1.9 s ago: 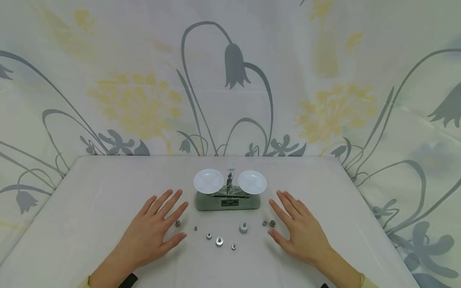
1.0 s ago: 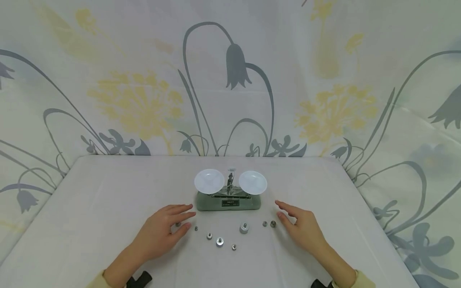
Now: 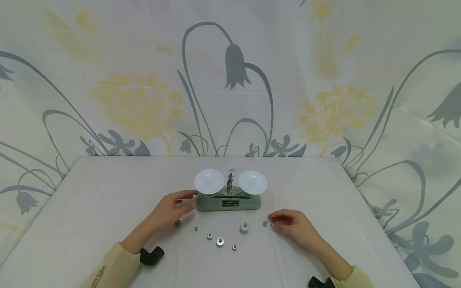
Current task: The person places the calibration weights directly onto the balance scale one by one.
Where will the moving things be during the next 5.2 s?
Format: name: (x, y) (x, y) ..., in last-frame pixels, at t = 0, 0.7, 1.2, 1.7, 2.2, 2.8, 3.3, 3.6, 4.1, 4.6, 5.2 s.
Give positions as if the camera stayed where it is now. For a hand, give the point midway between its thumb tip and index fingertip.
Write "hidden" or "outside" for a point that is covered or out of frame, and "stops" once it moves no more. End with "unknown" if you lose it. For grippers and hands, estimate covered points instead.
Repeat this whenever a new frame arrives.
medium metal calibration weight: (273, 224) (273, 224) (273, 223) (273, 223) (274, 222) (276, 203) (272, 184) (265, 181) (255, 179) (250, 179) (248, 182)
right hand: (272, 221) (272, 223) (272, 224) (272, 224) (274, 222) (276, 204) (272, 185) (266, 181) (255, 179) (250, 180) (248, 182)

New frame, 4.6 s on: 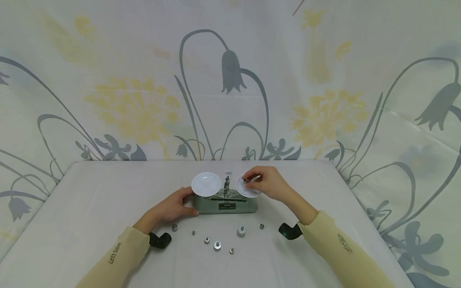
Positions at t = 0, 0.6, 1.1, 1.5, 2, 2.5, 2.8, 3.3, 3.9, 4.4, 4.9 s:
right hand: (246, 183) (245, 185) (247, 182) (250, 182) (256, 187) (267, 199) (268, 209) (265, 218) (261, 225) stops

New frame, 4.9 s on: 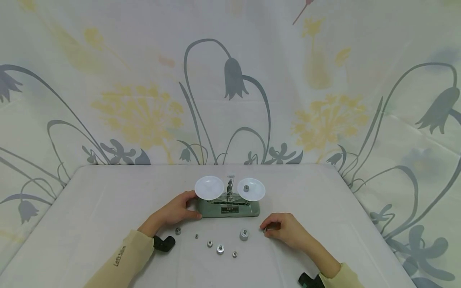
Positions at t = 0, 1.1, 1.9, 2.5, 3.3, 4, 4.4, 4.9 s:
small metal calibration weight: (265, 230) (268, 227) (275, 212) (278, 200) (270, 184) (255, 185) (251, 188) (251, 189)
right hand: (264, 231) (268, 226) (274, 212) (277, 201) (270, 185) (256, 186) (252, 189) (251, 191)

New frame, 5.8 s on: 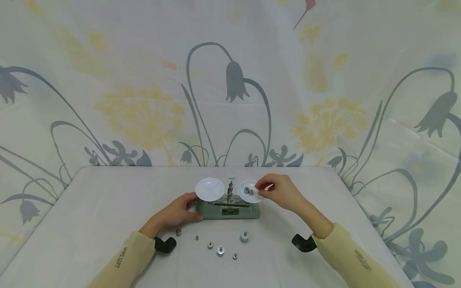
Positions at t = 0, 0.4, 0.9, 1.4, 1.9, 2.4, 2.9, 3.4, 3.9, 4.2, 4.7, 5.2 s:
large metal calibration weight: (244, 237) (244, 237) (244, 237) (244, 237) (244, 237) (244, 237) (244, 237) (244, 236) (245, 235) (249, 230) (256, 217) (259, 208)
right hand: (259, 191) (265, 195) (266, 204) (261, 214) (251, 228) (245, 235) (244, 237) (244, 236) (247, 233) (250, 228) (256, 216) (261, 207)

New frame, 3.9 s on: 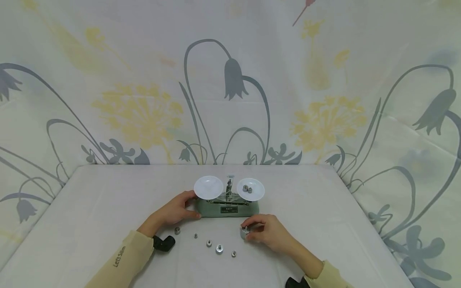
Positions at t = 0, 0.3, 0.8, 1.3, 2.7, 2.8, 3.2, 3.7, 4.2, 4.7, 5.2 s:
large metal calibration weight: (244, 233) (247, 229) (255, 215) (258, 206) (251, 192) stops
right hand: (245, 231) (249, 226) (255, 214) (259, 205) (252, 192) (252, 192) (252, 189) (257, 187) (265, 195) (258, 211) (243, 232)

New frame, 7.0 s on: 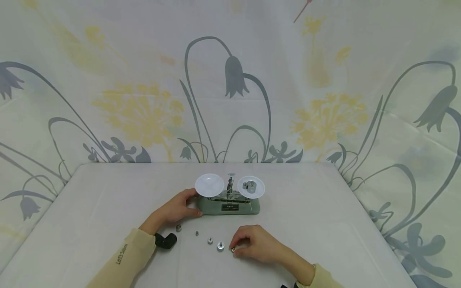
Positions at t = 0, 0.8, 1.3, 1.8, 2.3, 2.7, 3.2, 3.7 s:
small metal calibration weight: (233, 250) (234, 250) (239, 238) (251, 215) (256, 196) (257, 193) (254, 193) (251, 192)
right hand: (234, 250) (235, 248) (241, 236) (252, 214) (257, 196) stops

